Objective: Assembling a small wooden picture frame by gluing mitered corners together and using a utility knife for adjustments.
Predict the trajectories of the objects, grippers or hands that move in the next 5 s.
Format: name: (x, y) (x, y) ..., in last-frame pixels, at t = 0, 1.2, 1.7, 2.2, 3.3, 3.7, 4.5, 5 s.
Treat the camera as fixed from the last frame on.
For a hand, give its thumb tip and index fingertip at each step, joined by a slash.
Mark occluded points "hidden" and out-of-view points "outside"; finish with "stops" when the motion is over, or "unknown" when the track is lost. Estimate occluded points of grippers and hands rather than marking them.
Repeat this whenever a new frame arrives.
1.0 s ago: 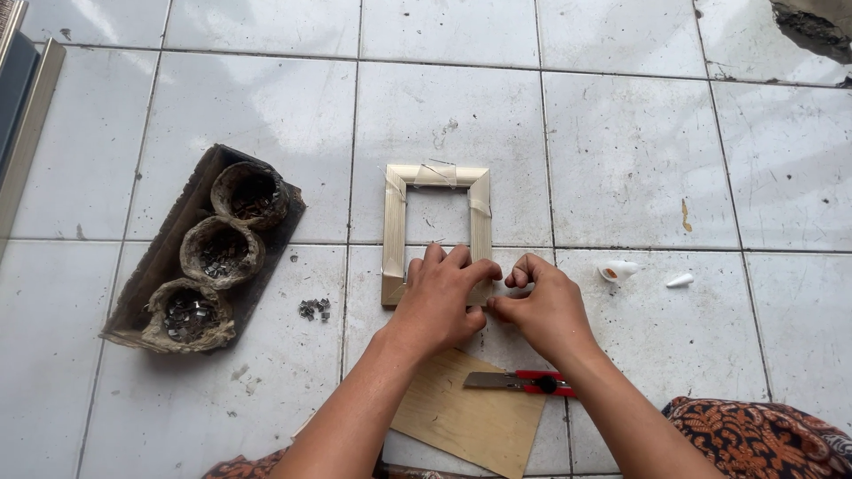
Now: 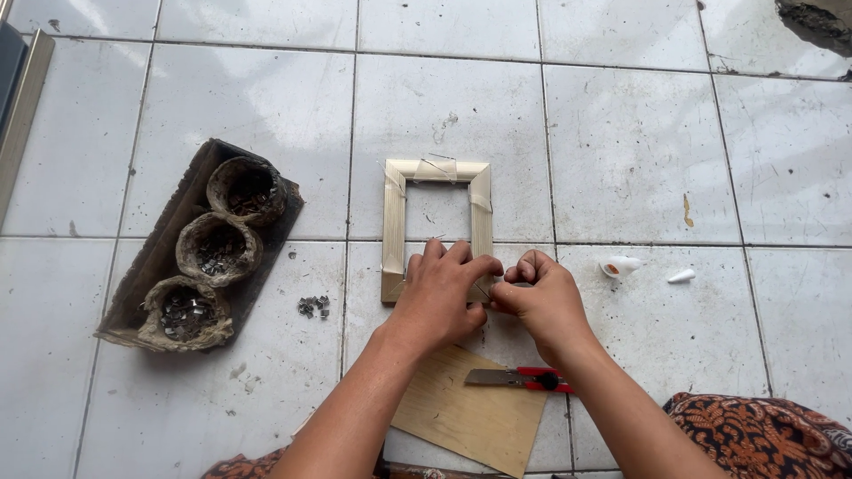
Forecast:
right hand: (493, 296)/(521, 284) (494, 304)/(516, 296) (525, 255)/(544, 269) (516, 262)/(529, 263) (503, 298)/(496, 287) (502, 280)/(504, 279) (493, 296)/(522, 293) (511, 285)/(531, 291)

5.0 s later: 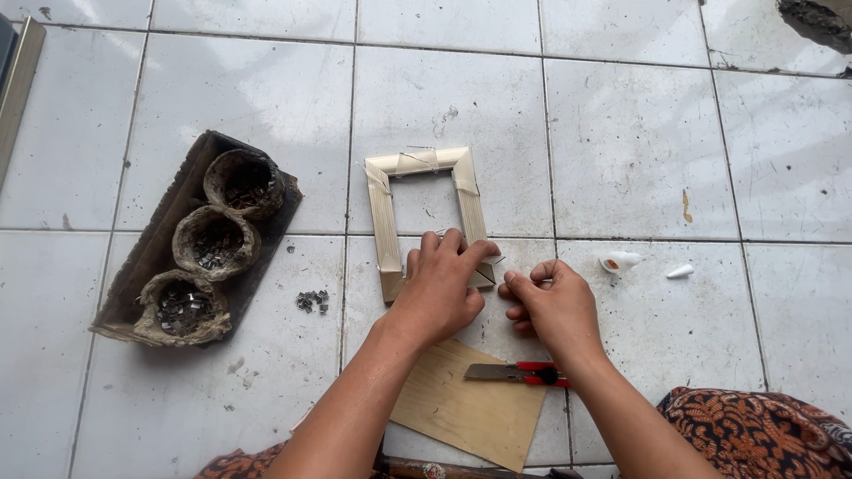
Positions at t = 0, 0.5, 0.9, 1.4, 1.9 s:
right hand: (510, 278)/(530, 283) (496, 283)/(530, 285) (482, 284)/(502, 290) (519, 263)/(510, 261) (509, 269)/(500, 269)

